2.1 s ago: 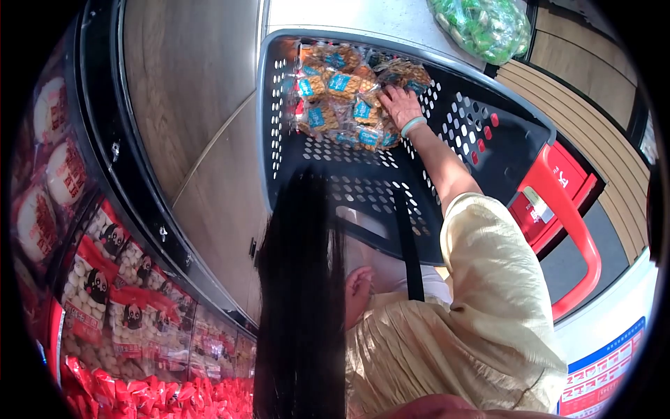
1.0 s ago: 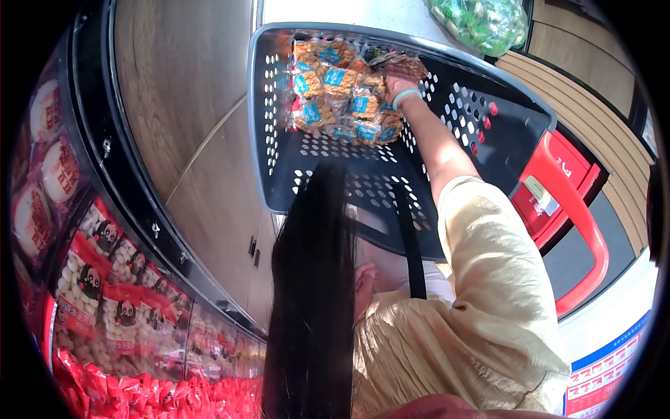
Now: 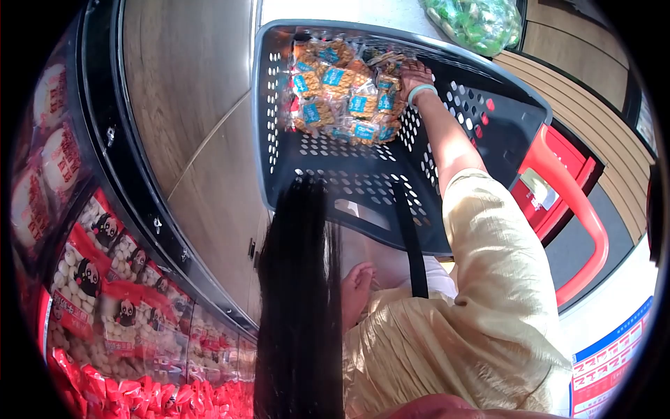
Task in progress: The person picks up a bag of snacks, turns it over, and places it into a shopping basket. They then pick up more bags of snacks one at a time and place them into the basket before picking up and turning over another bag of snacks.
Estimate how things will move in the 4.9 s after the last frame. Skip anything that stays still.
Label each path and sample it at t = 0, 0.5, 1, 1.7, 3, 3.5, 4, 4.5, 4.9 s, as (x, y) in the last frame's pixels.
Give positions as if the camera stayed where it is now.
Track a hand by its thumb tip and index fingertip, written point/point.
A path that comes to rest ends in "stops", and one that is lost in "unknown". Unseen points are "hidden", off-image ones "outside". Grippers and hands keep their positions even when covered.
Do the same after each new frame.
clear snack bag with blue label: hidden (384, 88) (382, 92) (362, 150) outside outside outside outside outside
left hand: (369, 271)/(371, 265) (371, 267)/(374, 261) (371, 269)/(374, 263) (339, 340)/(342, 320) outside outside outside outside (281, 417)/(283, 414)
right hand: (399, 91)/(404, 64) (386, 94)/(394, 67) (381, 95)/(394, 74) (370, 176)/(362, 136) outside/(293, 408) outside outside outside outside

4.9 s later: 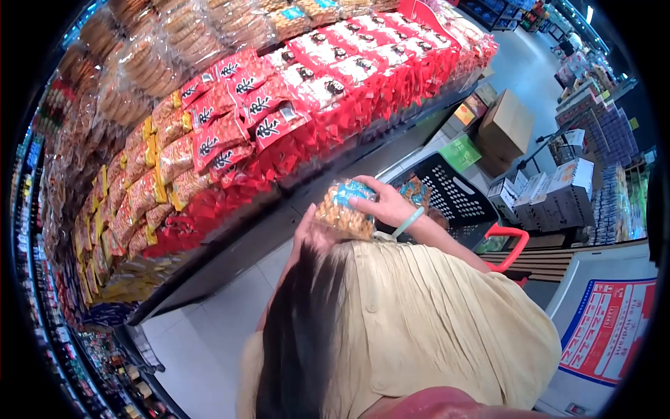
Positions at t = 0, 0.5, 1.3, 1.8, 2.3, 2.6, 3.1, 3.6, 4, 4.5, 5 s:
clear snack bag with blue label: (348, 207) (337, 204) (339, 215) (341, 211) (342, 233) (340, 234) (334, 239) (337, 234) (339, 237) (334, 239) (354, 31)
left hand: (312, 205)/(337, 198) (302, 198)/(330, 189) (309, 220)/(331, 204) (309, 201)/(331, 194) (320, 208)/(340, 205) (323, 206)/(341, 201) (323, 207)/(337, 197) (317, 210)/(333, 204) (313, 215)/(331, 206) (312, 224)/(324, 210) (300, 216)/(313, 198)
right hand: (352, 203)/(354, 184) (344, 201)/(350, 179) (349, 214)/(354, 187) (346, 224)/(357, 178) (355, 253)/(344, 195) (352, 255)/(342, 201) (348, 259)/(329, 204) (353, 253)/(329, 211) (355, 253)/(328, 209) (346, 257)/(317, 215) (355, 48)/(345, 17)

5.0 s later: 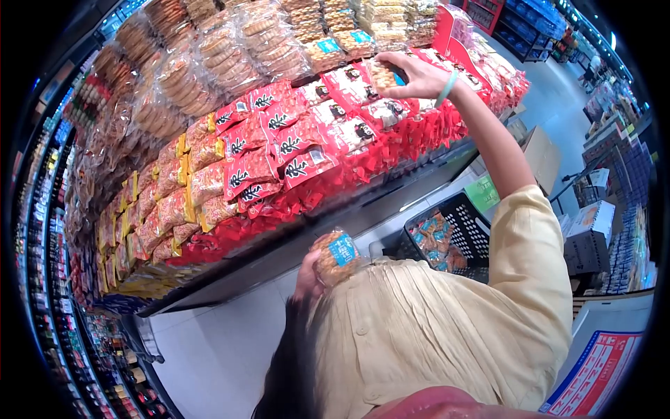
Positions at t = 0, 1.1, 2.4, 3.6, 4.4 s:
clear snack bag with blue label: (386, 76) (369, 40) (353, 34) hidden (355, 37)
clear snack bag with blue label: (336, 255) (331, 233) (334, 237) (339, 239) (358, 224)
left hand: (320, 252)/(333, 236) (313, 235)/(326, 219) (314, 241)/(321, 228) (319, 234)/(325, 219) (323, 227)/(337, 211)
right hand: (386, 96)/(378, 59) (372, 59)/(359, 33) (356, 42)/(345, 26) (364, 240)/(328, 221) (377, 237)/(338, 205)

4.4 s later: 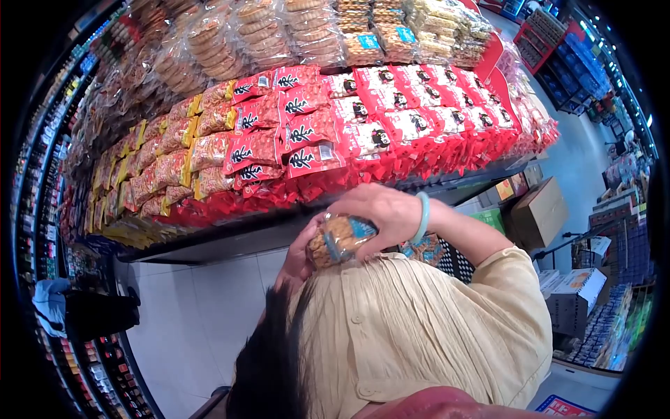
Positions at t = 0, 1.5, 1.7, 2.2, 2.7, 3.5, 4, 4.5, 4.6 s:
clear snack bag with blue label: (349, 233) (359, 39) stops
clear snack bag with blue label: hidden (329, 244) (329, 243) (328, 244) (322, 247) (330, 247) (336, 244) (378, 177) (397, 119)
left hand: (314, 225)/(333, 211) (309, 233)/(322, 218) (310, 233)/(323, 217) (309, 238)/(321, 214) (307, 240)/(320, 218) (314, 230)/(327, 211) (315, 229)/(330, 211) (318, 227)/(332, 212) (323, 229)/(335, 213)
right hand: (364, 251)/(334, 209) (361, 55)/(349, 23) (361, 52)/(348, 24) (359, 54)/(360, 37) (344, 145)/(319, 116) (343, 260)/(316, 224) (349, 255)/(319, 219) (385, 197)/(361, 151) (397, 139)/(381, 88)

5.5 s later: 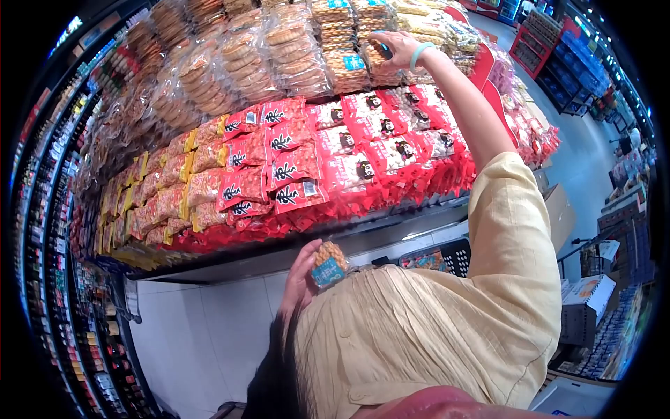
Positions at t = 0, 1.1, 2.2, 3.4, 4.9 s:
clear snack bag with blue label: (329, 265) (327, 260) (332, 251) (355, 80) (342, 57)
left hand: (313, 257)/(321, 242) (309, 257)/(315, 238) (322, 262)/(317, 228) (325, 266)/(343, 250) (314, 264)/(328, 248)
right hand: (382, 67)/(367, 34) (365, 78)/(352, 52) (336, 275)/(333, 230) (367, 98)/(346, 58) (346, 72)/(332, 50)

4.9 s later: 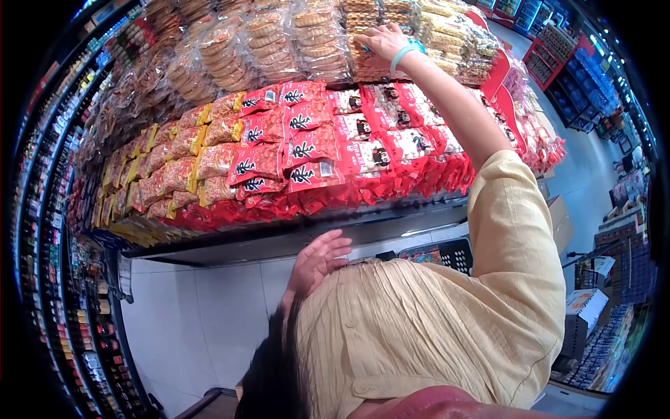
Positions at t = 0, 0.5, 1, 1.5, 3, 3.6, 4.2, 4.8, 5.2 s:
clear snack bag with blue label: hidden hidden hidden hidden (410, 270) (410, 270) (410, 270) (414, 278) (426, 284)
left hand: (324, 247)/(337, 232) (321, 246)/(335, 233) (324, 245)/(337, 233) (322, 247)/(335, 235) (398, 281)/(399, 284) (425, 294)/(424, 296) (420, 288)/(419, 291) (418, 286)/(416, 289) (424, 280)/(415, 272)
right hand: (368, 61)/(356, 39) (405, 59)/(411, 55) (401, 69)/(401, 62) (407, 69)/(409, 62) (433, 310)/(431, 312) (425, 282)/(426, 282) (409, 266)/(413, 261) (414, 277)/(415, 273) (430, 284)/(430, 287)

